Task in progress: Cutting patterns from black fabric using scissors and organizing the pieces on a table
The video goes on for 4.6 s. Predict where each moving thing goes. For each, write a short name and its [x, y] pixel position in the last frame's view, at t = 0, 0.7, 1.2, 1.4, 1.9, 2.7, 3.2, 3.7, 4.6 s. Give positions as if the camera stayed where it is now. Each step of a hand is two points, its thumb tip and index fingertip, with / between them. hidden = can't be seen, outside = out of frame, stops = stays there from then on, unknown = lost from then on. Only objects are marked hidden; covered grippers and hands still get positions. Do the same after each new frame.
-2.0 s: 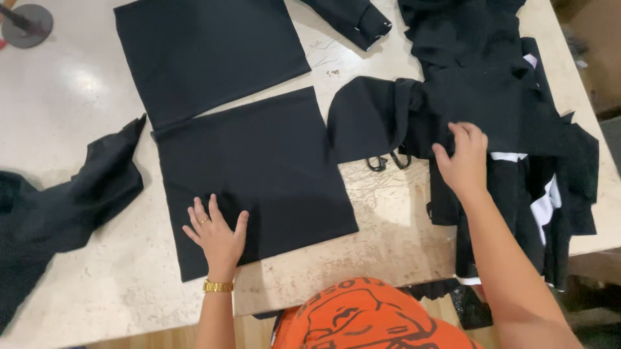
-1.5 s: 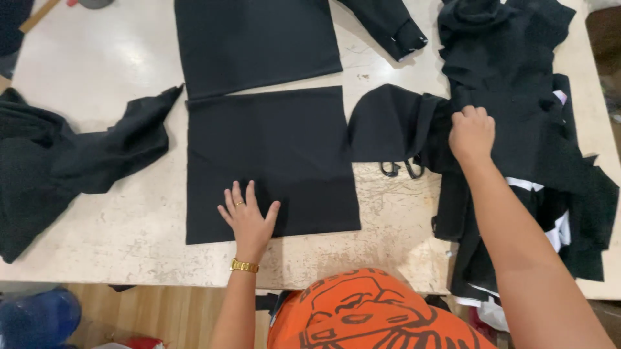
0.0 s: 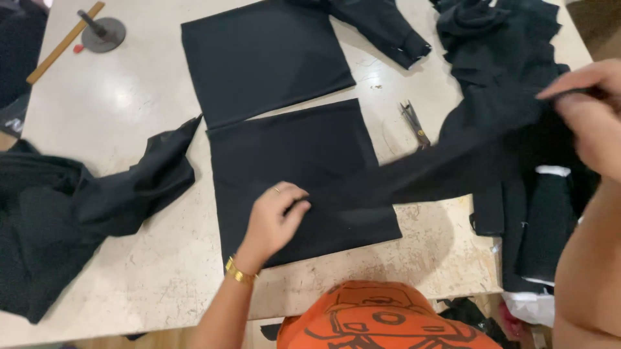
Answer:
folded black fabric panel: [296, 165] [296, 165] [296, 165] [296, 165] [298, 182] [327, 169] stops
curved black fabric template: [427, 173] [313, 204] [315, 211] [314, 211] [312, 207] [336, 194] stops
left hand: [306, 201]/[306, 199] [246, 238]/[252, 231] [246, 252]/[241, 244] [240, 254]/[232, 245] [272, 200]/[245, 180] [273, 205]/[254, 195] [276, 217]/[260, 213] [280, 218]/[265, 219] [273, 210]/[268, 210]
right hand: [565, 100]/[546, 93] [403, 202]/[393, 189] [374, 276]/[346, 256] [354, 260]/[329, 238] [343, 188]/[339, 158] [413, 178]/[419, 163] [418, 173]/[423, 162] [411, 192]/[425, 185] [415, 189]/[423, 183]

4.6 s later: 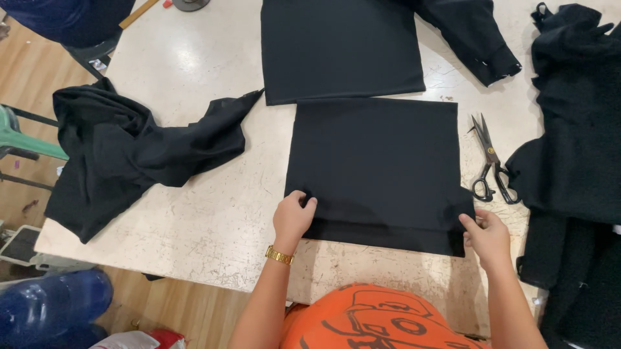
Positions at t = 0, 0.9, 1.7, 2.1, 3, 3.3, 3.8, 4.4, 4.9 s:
curved black fabric template: [380, 202] [372, 207] [370, 208] stops
left hand: [313, 198]/[307, 198] [287, 212]/[286, 215] [291, 212]/[289, 214] [291, 214]/[288, 215] [288, 215]/[288, 222] [287, 216]/[289, 221] [288, 219]/[288, 225] [266, 208]/[259, 208] [387, 209]/[359, 174]
right hand: [463, 215]/[473, 211] [454, 227]/[455, 228] [454, 240]/[463, 251] [457, 241]/[463, 251] [458, 244]/[467, 255] [459, 248]/[469, 259] [458, 249]/[465, 258] [477, 245]/[481, 261] [494, 204]/[506, 198]

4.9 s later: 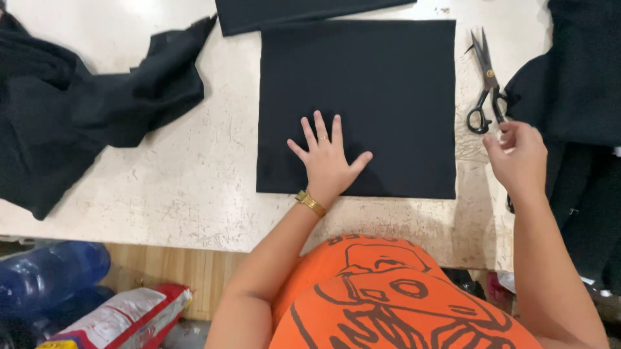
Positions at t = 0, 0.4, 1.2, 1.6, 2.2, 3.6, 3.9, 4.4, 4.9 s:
black tailor's scissors: [490, 80] [490, 81] [467, 208] [450, 206] [446, 202] [402, 162] [393, 156] [379, 141] [366, 122]
folded black fabric panel: [357, 109] [338, 119] [335, 117] [336, 115] [334, 117] stops
curved black fabric template: [349, 157] [316, 159] [310, 161] [310, 159] [311, 162] [309, 162] stops
left hand: [370, 154]/[337, 116] [337, 157]/[315, 113] [349, 160]/[316, 114] [350, 159]/[316, 114] [350, 160]/[316, 114] [346, 165]/[315, 116] stops
right hand: [488, 137]/[501, 130] [482, 123]/[504, 113] [473, 229]/[475, 233] [458, 227]/[464, 230] [447, 222]/[464, 224] [402, 182]/[419, 189] [393, 175]/[411, 182] [379, 158]/[397, 167] [368, 139]/[388, 146]

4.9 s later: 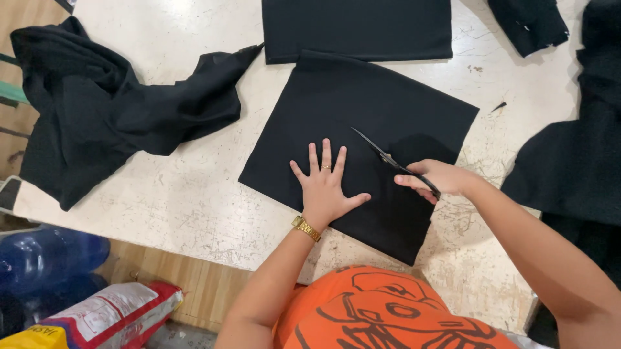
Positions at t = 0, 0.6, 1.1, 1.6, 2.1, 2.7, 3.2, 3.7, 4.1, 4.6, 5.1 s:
black tailor's scissors: [394, 163] [382, 145] [372, 128] [365, 116] [358, 109] [380, 95] [425, 132] [456, 186] [424, 182] [409, 145] [411, 142]
folded black fabric panel: [359, 152] [358, 151] [358, 149] [353, 147] [354, 146] [357, 151] [373, 154] [353, 160] stops
curved black fabric template: [328, 189] [328, 188] [327, 186] [325, 186] [325, 184] [329, 187] [338, 182] [326, 178] stops
left hand: [367, 199]/[344, 148] [367, 198]/[343, 146] [367, 198]/[343, 145] [366, 197]/[342, 144] [367, 197]/[342, 144] [369, 192]/[341, 144] [385, 190]/[356, 143] [351, 214]/[372, 156] [365, 173]/[343, 120] stops
right hand: [394, 180]/[412, 188] [388, 161]/[409, 166] [377, 142]/[402, 144] [377, 133]/[401, 125] [374, 126]/[396, 111] [403, 117]/[418, 108] [429, 156]/[443, 149] [446, 218]/[459, 219] [426, 198]/[438, 213] [406, 162]/[423, 174] [410, 162]/[429, 171]

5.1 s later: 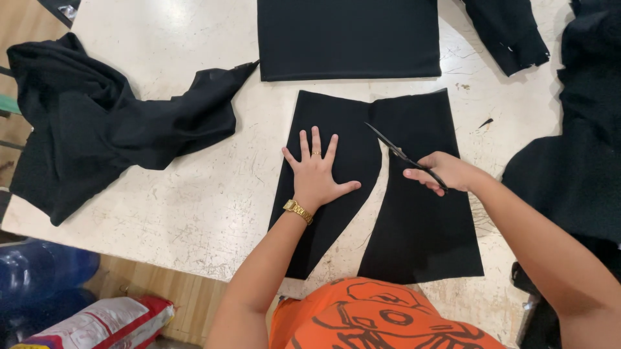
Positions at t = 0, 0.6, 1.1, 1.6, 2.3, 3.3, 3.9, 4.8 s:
black tailor's scissors: [404, 157] [391, 137] [384, 125] [379, 119] [362, 109] [343, 101] [338, 90] [471, 197]
folded black fabric panel: [344, 173] [345, 174] [346, 173] [344, 171] [343, 170] [342, 171] [337, 174] [300, 178]
curved black fabric template: [322, 189] [324, 186] [324, 183] [324, 181] [323, 180] [323, 179] [322, 180] [304, 177]
left hand: [357, 187]/[335, 135] [359, 187]/[334, 135] [358, 187]/[334, 135] [359, 187]/[334, 134] [357, 188]/[334, 134] [357, 186]/[333, 133] [356, 187]/[333, 133] [333, 177]/[302, 133]
right hand: [403, 176]/[421, 185] [394, 154]/[414, 161] [389, 144]/[413, 148] [387, 140]/[413, 139] [370, 128]/[396, 127] [354, 122]/[377, 118] [350, 113]/[373, 108] [457, 221]/[471, 215]

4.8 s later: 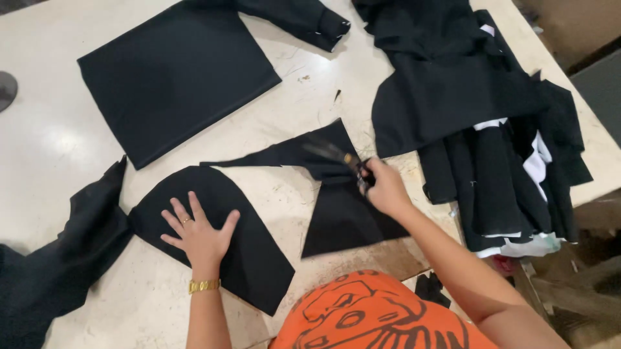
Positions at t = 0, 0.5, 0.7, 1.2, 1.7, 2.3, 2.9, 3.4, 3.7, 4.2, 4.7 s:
black tailor's scissors: [351, 162] [523, 24] outside [389, 29] [326, 110] stops
folded black fabric panel: [213, 233] [209, 226] [222, 219] [246, 215] [243, 212] [243, 212] [227, 221] [100, 284] [116, 279] [208, 230] [208, 230]
curved black fabric template: [213, 231] [209, 223] [221, 217] [244, 212] [242, 212] [239, 210] [227, 217] [241, 211] [278, 181] [341, 161] [390, 158]
black fabric offcut: [338, 189] [457, 54] [459, 30] hidden hidden hidden hidden hidden hidden hidden hidden
left hand: [237, 215]/[190, 196] [252, 222]/[210, 200] [247, 197]/[209, 195] [251, 218]/[211, 208] [236, 262]/[224, 250] [236, 260]/[231, 256] [272, 199]/[265, 191] [8, 329]/[1, 336] [61, 262]/[54, 283] [280, 183]/[276, 172] [324, 203]/[339, 206]
right hand: [361, 185]/[367, 174] [491, 21]/[519, 7] outside [376, 53]/[386, 33] [337, 137]/[346, 116] [323, 195]/[320, 193] [286, 191]/[280, 181] [308, 179]/[317, 181] [337, 153]/[332, 143] [380, 145]/[364, 135] [469, 120]/[442, 108]

